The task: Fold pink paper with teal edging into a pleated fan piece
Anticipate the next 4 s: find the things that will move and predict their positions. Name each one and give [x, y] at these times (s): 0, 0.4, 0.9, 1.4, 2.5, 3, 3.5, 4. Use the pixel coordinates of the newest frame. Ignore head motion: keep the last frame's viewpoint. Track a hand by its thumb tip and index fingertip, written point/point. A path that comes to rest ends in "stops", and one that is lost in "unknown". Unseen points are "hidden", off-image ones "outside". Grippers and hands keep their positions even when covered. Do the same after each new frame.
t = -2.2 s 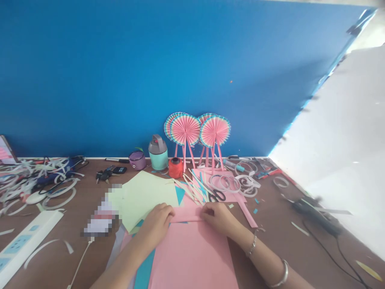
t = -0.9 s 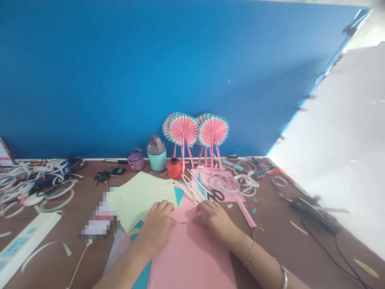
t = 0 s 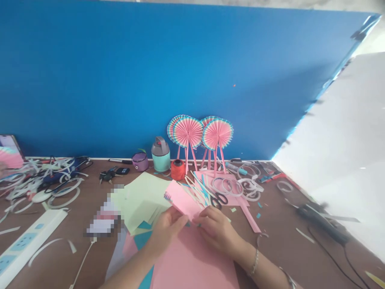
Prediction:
pleated pink paper with teal edging: [183, 201] [184, 206] [192, 218] stops
left hand: [189, 216]/[193, 209] [175, 210]/[183, 203] [179, 222]/[186, 222] [178, 222]/[182, 228] [174, 224]/[176, 232] [173, 225]/[176, 235] [174, 224]/[177, 233] [172, 219]/[180, 224]
right hand: [203, 225]/[193, 222] [209, 222]/[202, 212] [205, 221]/[202, 224] [205, 224]/[199, 224] [208, 224]/[203, 228] [208, 225]/[204, 230] [206, 223]/[202, 228] [206, 218]/[199, 222]

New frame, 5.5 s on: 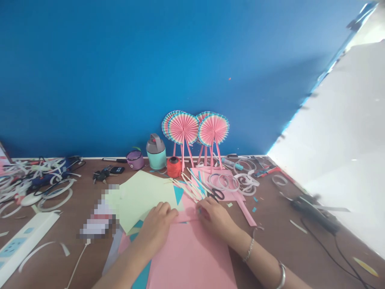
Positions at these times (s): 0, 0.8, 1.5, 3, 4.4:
pleated pink paper with teal edging: [186, 216] [180, 216] [176, 198] [187, 217] [184, 217]
left hand: [171, 218]/[178, 222] [154, 212]/[164, 218] [178, 208]/[182, 214] [168, 219]/[172, 229] [163, 220]/[168, 221]
right hand: [204, 213]/[197, 213] [204, 219]/[193, 219] [198, 226]/[188, 218] [209, 221]/[201, 222] [206, 216]/[201, 218]

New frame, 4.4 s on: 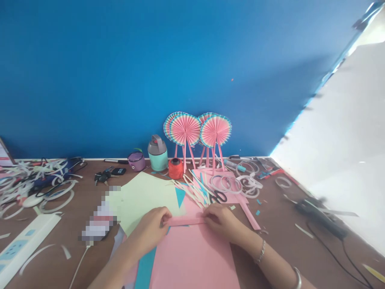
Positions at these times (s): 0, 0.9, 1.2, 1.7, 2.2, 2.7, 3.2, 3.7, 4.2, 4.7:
pleated pink paper with teal edging: [186, 220] [187, 219] [186, 218] [188, 219] [184, 207] [178, 209] [187, 211] [190, 222] stops
left hand: [165, 223]/[170, 223] [163, 220]/[169, 224] [162, 220]/[169, 224] [174, 222]/[188, 222] [158, 209]/[169, 199] [188, 217]/[188, 227] [174, 217]/[181, 203] [179, 222]/[184, 227] [183, 225]/[187, 230] [176, 221]/[180, 232]
right hand: [209, 219]/[204, 221] [209, 216]/[204, 219] [210, 217]/[204, 219] [200, 222]/[191, 222] [208, 215]/[199, 215] [201, 223]/[192, 221] [205, 230]/[192, 224] [201, 223]/[199, 227] [197, 226]/[194, 229] [203, 220]/[202, 225]

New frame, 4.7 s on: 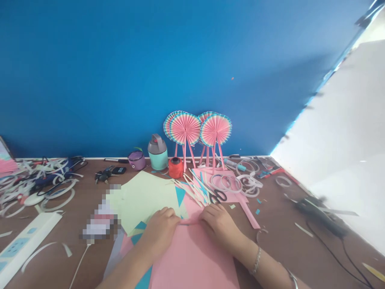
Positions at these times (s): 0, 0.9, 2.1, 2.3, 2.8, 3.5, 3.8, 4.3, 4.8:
pleated pink paper with teal edging: [190, 221] [188, 219] [181, 203] [185, 196] [172, 212] [174, 214] [173, 214] [174, 210] [180, 212]
left hand: [175, 220]/[180, 231] [171, 216]/[177, 223] [156, 202]/[161, 187] [167, 204]/[169, 197] [173, 205]/[177, 196] [165, 202]/[175, 196] [161, 196]/[173, 192] [166, 202]/[173, 191] [183, 214]/[185, 220]
right hand: [203, 219]/[202, 224] [206, 215]/[204, 218] [207, 212]/[198, 211] [207, 209]/[200, 208] [196, 231]/[186, 225] [185, 221]/[188, 228] [184, 221]/[186, 228] [185, 220]/[187, 228] [184, 219]/[184, 225]

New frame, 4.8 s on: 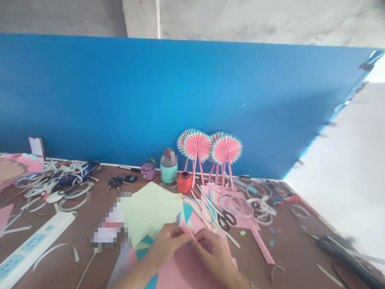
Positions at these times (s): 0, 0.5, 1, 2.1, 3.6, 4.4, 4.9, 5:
pleated pink paper with teal edging: [188, 230] [188, 231] [186, 231] [179, 222] [163, 210] stops
black-handled scissors: [223, 216] [223, 216] [223, 216] hidden [210, 212] [195, 227] stops
left hand: [191, 233]/[192, 240] [171, 208]/[175, 211] [190, 226]/[184, 238] [179, 212]/[178, 220] [163, 203]/[163, 208] stops
right hand: [192, 238]/[191, 245] [192, 238]/[196, 250] [191, 238]/[192, 249] [195, 233]/[187, 232] [215, 219]/[211, 208] [205, 239]/[194, 228] stops

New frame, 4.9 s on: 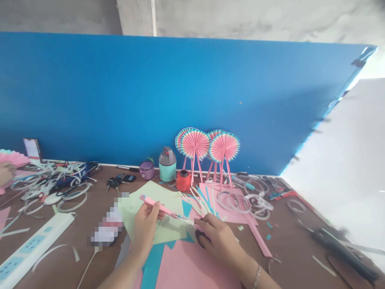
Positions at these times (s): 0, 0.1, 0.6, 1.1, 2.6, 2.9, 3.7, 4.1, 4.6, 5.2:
pleated pink paper with teal edging: [160, 208] [160, 208] [159, 207] [158, 207] [160, 208] [160, 208] [161, 209] [166, 211] [175, 218] [178, 233]
black-handled scissors: [194, 224] [194, 224] [193, 224] [194, 224] [194, 224] [194, 224] [200, 219] [203, 216] stops
left hand: [161, 200]/[160, 205] [160, 200]/[160, 205] [160, 201]/[160, 205] [159, 200]/[159, 205] [161, 201]/[160, 206] [161, 201]/[160, 206] [162, 201]/[162, 206] [167, 202]/[166, 209] [175, 210]/[174, 215] [181, 217]/[178, 224]
right hand: [205, 233]/[193, 223] [204, 233]/[194, 223] [205, 235]/[193, 226] [206, 234]/[193, 225] [206, 234]/[193, 226] [206, 233]/[194, 224] [208, 227]/[197, 219] [208, 225]/[203, 219] [213, 225]/[208, 223] [213, 226]/[208, 224]

